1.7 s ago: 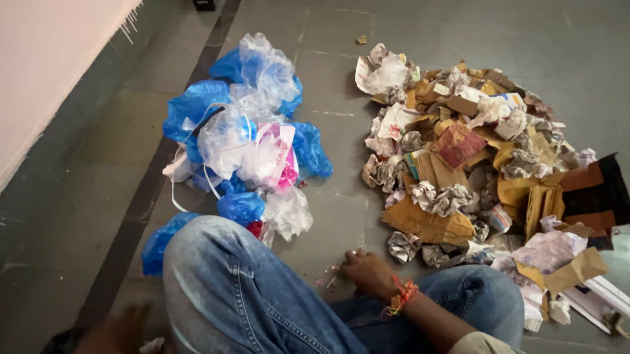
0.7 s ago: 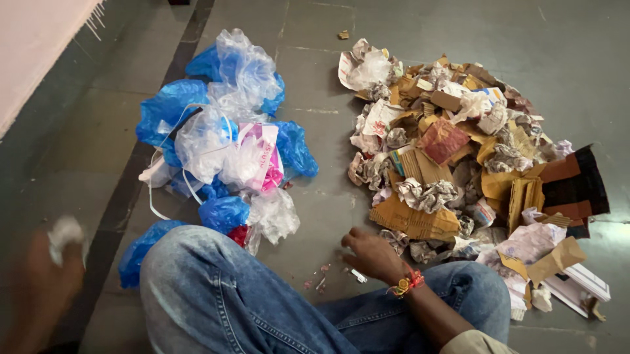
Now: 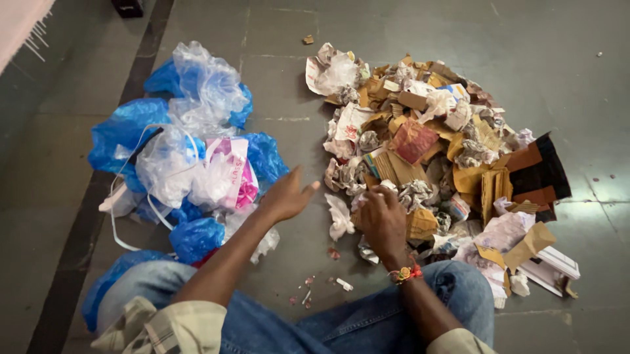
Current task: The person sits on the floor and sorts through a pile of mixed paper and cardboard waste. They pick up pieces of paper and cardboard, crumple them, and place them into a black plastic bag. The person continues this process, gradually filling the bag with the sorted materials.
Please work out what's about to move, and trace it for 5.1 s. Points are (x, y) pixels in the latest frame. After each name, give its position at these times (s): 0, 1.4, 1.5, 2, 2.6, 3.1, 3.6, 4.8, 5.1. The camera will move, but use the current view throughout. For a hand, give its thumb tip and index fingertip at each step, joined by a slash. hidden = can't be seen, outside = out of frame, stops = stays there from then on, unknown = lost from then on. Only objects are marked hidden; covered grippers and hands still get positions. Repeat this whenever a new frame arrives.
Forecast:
translucent white plastic bag: (337, 74) (367, 40) (364, 46) (348, 195) (137, 105) (167, 137) (201, 184) (132, 170) (115, 195)
left hand: (318, 184)/(298, 164) (324, 221)/(321, 190) (328, 218)/(323, 192) (349, 209)/(338, 185) (170, 139)/(151, 128) (196, 163)/(189, 158) (256, 210)/(248, 194) (222, 175)/(222, 170) (210, 143)/(222, 142)
right hand: (363, 205)/(366, 195) (353, 66)/(371, 48) (353, 85)/(370, 66) (318, 251)/(319, 232) (329, 239)/(330, 230) (334, 236)/(336, 228) (337, 233)/(340, 225) (340, 227)/(341, 218) (339, 228)/(340, 219)

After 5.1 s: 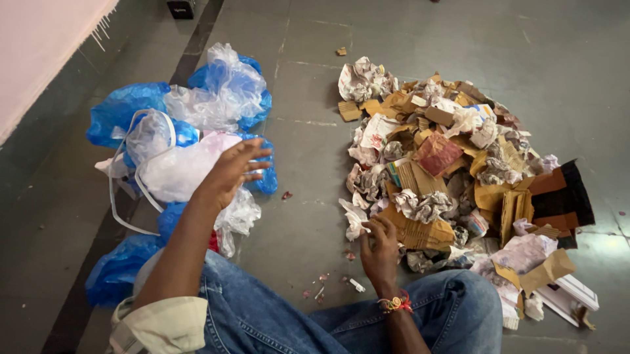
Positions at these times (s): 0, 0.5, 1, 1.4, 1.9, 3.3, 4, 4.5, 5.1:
black plastic bag: hidden hidden hidden hidden hidden hidden outside (241, 128) (335, 191)
left hand: (254, 145)/(261, 146) (241, 146)/(245, 149) (248, 145)/(251, 152) (250, 147)/(253, 152) (263, 156)/(257, 152) (34, 303)/(10, 307) (24, 279)/(2, 277) (267, 172)/(260, 155) (291, 176)/(281, 157)
right hand: (362, 232)/(364, 224) (362, 229)/(363, 222) (360, 228)/(363, 221) (360, 228)/(363, 221) (358, 229)/(364, 217) (352, 223)/(355, 214) (350, 221)/(354, 212) (352, 225)/(359, 213) (377, 223)/(378, 219)

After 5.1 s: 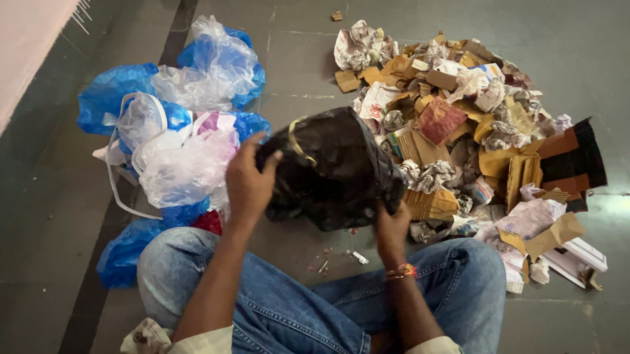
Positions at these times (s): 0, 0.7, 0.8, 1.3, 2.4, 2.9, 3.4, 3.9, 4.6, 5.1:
black plastic bag: (330, 169) (339, 166) (339, 165) (338, 178) (348, 173) (318, 177) (334, 198) (329, 198) (309, 193) (329, 201)
left hand: (279, 157)/(266, 137) (286, 160)/(281, 145) (287, 159)/(281, 143) (294, 158)/(275, 127) (327, 181)/(317, 173) (261, 153)/(267, 149) (305, 183)/(291, 201) (298, 174)/(285, 166) (255, 154)/(258, 149) (295, 188)/(289, 213)
right hand: (377, 200)/(378, 195) (386, 195)/(414, 176) (387, 194)/(417, 176) (325, 231)/(326, 215) (327, 230)/(334, 199) (356, 203)/(361, 199) (397, 186)/(405, 174) (359, 201)/(367, 185) (327, 233)/(341, 222) (401, 183)/(394, 187)

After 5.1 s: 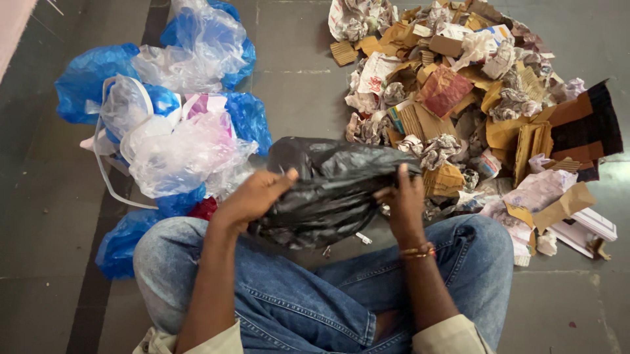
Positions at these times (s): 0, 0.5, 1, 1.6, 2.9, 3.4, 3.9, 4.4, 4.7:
black plastic bag: (330, 189) (336, 183) (316, 190) (302, 164) (288, 189) (304, 184) (308, 182) (289, 184) (303, 187)
crumpled white paper: hidden hidden hidden (365, 208) (365, 208) (359, 210) (417, 178) (395, 175) (378, 172)
crumpled newspaper ball: (396, 204) (396, 204) (396, 204) (396, 204) (396, 204) (396, 204) (396, 204) (396, 204) (380, 199)
left hand: (293, 176)/(289, 202) (310, 162)/(292, 142) (292, 164)/(295, 153) (255, 164)/(245, 160) (283, 154)/(282, 150) (330, 155)/(328, 140) (313, 130)/(319, 138) (323, 156)/(322, 142) (335, 186)/(339, 157)
right hand: (404, 167)/(397, 172) (364, 182)/(359, 181) (349, 216)/(339, 201) (382, 177)/(380, 165) (316, 227)/(318, 220) (363, 217)/(362, 200) (386, 184)/(403, 172) (333, 198)/(337, 183) (370, 182)/(366, 171)

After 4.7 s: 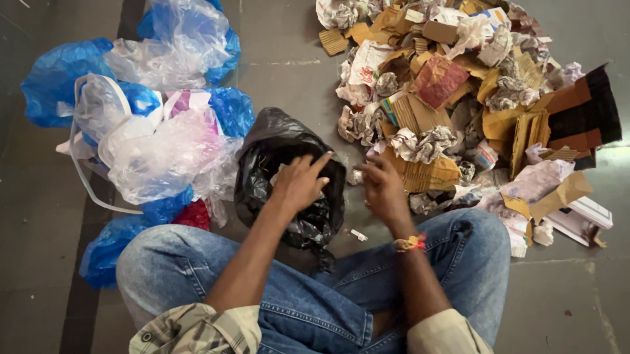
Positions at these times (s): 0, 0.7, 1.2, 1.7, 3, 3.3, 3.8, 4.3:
black plastic bag: (290, 185) (293, 187) (291, 187) (283, 179) (279, 173) (279, 173) (280, 154) (282, 162)
crumpled white paper: (360, 178) (286, 178) (286, 178) (286, 178) (286, 178) (286, 178) hidden hidden
torn brown corrugated cardboard piece: (423, 173) (417, 164) (384, 194) (364, 190) (306, 162) (307, 164) (272, 147) (268, 162)
crumpled newspaper ball: (372, 194) (334, 181) (307, 173) (272, 157) hidden hidden hidden hidden
crumpled pale pink paper: (375, 149) (382, 166) (377, 156) stops
left hand: (325, 182)/(328, 152) (292, 129)/(293, 130) (303, 146)/(296, 141) (301, 182)/(291, 162) (297, 155)/(290, 146) (243, 155)/(201, 152) (244, 156)/(243, 153) (243, 156)/(240, 158)
right hand: (361, 178)/(356, 167) (397, 175)/(398, 169) (321, 204)/(320, 190) (365, 205)/(366, 171) (331, 191)/(331, 172) (337, 186)/(332, 165) (291, 176)/(290, 154) (295, 179)/(297, 172)

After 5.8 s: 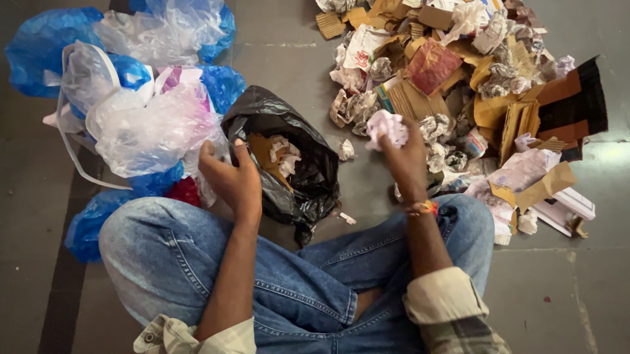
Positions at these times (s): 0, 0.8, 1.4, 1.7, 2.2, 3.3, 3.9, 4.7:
crumpled pale pink paper: (387, 129) (318, 142) (252, 154) (252, 154) (252, 154) hidden hidden hidden
small white paper wad: (345, 149) (352, 159) (356, 164) (356, 174) (348, 174) stops
left hand: (238, 142)/(205, 140) (299, 160)/(293, 145) (308, 186)/(293, 165) (308, 181)/(293, 164) (299, 170)/(296, 141) (267, 146)/(264, 139) (264, 149)/(261, 142) (264, 150)/(261, 142)
right hand: (385, 136)/(396, 124) (335, 165)/(336, 156) (358, 162)/(365, 153) (359, 168)/(364, 146) (347, 177)/(350, 155) (348, 178)/(352, 169) (348, 181)/(351, 172) (347, 183)/(351, 174)

